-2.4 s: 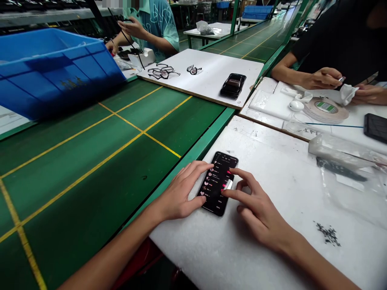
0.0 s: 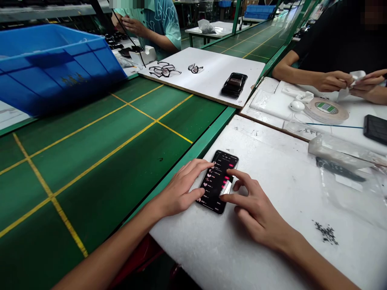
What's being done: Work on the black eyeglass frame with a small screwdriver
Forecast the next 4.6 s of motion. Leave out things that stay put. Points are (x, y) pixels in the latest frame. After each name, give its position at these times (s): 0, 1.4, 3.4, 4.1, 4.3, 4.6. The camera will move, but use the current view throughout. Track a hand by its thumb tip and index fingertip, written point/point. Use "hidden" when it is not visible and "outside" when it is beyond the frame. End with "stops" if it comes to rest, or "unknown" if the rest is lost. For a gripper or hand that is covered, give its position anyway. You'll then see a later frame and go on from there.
left hand: (205, 190)/(216, 167) (206, 190)/(216, 166) (190, 250)/(198, 235) (201, 169)/(205, 163) (201, 171)/(206, 165) (205, 182)/(210, 166)
right hand: (243, 210)/(221, 201) (243, 202)/(224, 188) (241, 211)/(221, 194) (241, 209)/(222, 197) (243, 200)/(225, 190) (244, 205)/(223, 198)

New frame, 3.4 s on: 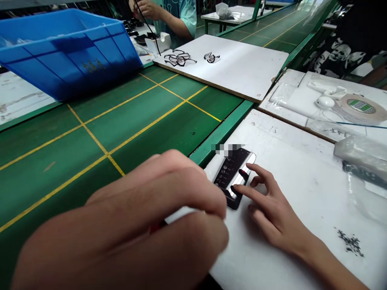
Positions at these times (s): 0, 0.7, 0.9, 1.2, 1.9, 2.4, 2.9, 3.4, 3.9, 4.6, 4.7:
left hand: (223, 244)/(234, 230) (216, 161)/(220, 156) (216, 164)/(221, 158) (219, 175)/(225, 159) (221, 184)/(231, 162) (220, 177)/(230, 161) (218, 175)/(229, 162) (219, 177)/(229, 162) (219, 177)/(229, 163) (216, 173)/(229, 163) (217, 173)/(229, 163)
right hand: (256, 208)/(237, 189) (256, 205)/(237, 192) (259, 197)/(240, 185) (259, 202)/(238, 192) (262, 201)/(240, 193) (256, 199)/(239, 189) (259, 197)/(241, 186) (260, 197)/(241, 189) (260, 195)/(242, 188) (256, 198)/(241, 189) (259, 195)/(244, 185)

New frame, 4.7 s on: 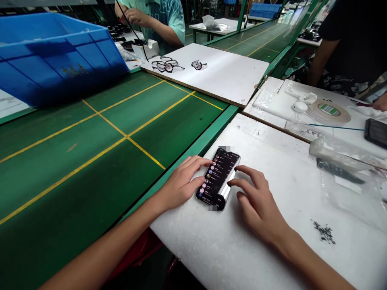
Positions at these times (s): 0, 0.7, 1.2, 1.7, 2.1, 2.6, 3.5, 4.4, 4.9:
left hand: (203, 177)/(215, 166) (203, 176)/(215, 167) (207, 184)/(216, 166) (206, 186)/(215, 166) (206, 179)/(215, 166) stops
right hand: (243, 195)/(229, 187) (239, 200)/(225, 192) (240, 198)/(226, 190) (240, 197)/(226, 189) (242, 193)/(228, 186) (241, 194)/(226, 186) (244, 193)/(229, 185) (244, 191)/(231, 178) (239, 184)/(233, 164)

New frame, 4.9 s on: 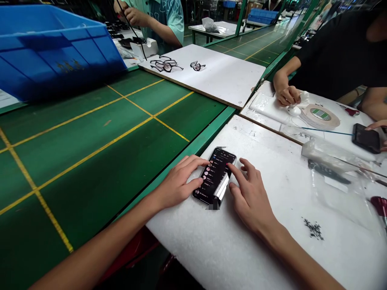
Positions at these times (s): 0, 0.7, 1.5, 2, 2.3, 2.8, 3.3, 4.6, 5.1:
left hand: (202, 178)/(212, 167) (202, 182)/(212, 167) (202, 184)/(213, 167) (202, 183)/(213, 167) (202, 183)/(213, 166) (202, 182)/(213, 167) (202, 182)/(213, 167) (198, 186)/(213, 167) (205, 185)/(214, 166)
right hand: (235, 184)/(229, 164) (238, 183)/(233, 162) (238, 188)/(225, 180) (237, 191)/(225, 180) (238, 190)/(226, 178) (238, 190)/(227, 180) (238, 191)/(226, 180) (237, 196)/(220, 192) (240, 190)/(224, 184)

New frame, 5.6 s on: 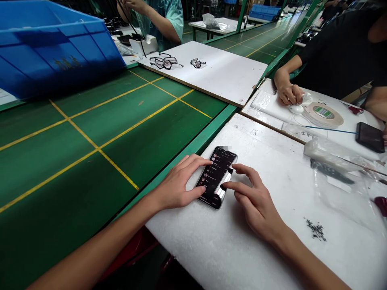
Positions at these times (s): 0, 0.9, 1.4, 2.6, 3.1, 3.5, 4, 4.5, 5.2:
right hand: (240, 193)/(223, 187) (240, 190)/(224, 181) (238, 190)/(222, 180) (239, 185)/(228, 172) (238, 185)/(226, 175) (238, 184)/(230, 169) stops

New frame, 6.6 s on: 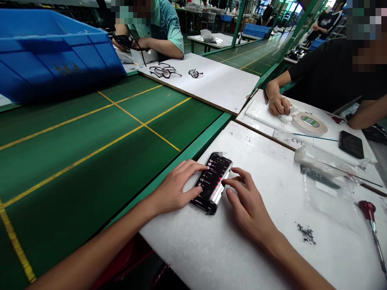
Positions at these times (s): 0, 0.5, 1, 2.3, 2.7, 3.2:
left hand: (201, 187)/(209, 171) (201, 187)/(209, 171) (198, 185)/(209, 171) (197, 180)/(209, 172) stops
right hand: (230, 190)/(221, 183) (230, 191)/(220, 184) (230, 191)/(220, 184) (234, 200)/(218, 192) (235, 198)/(219, 191) (235, 197)/(221, 189)

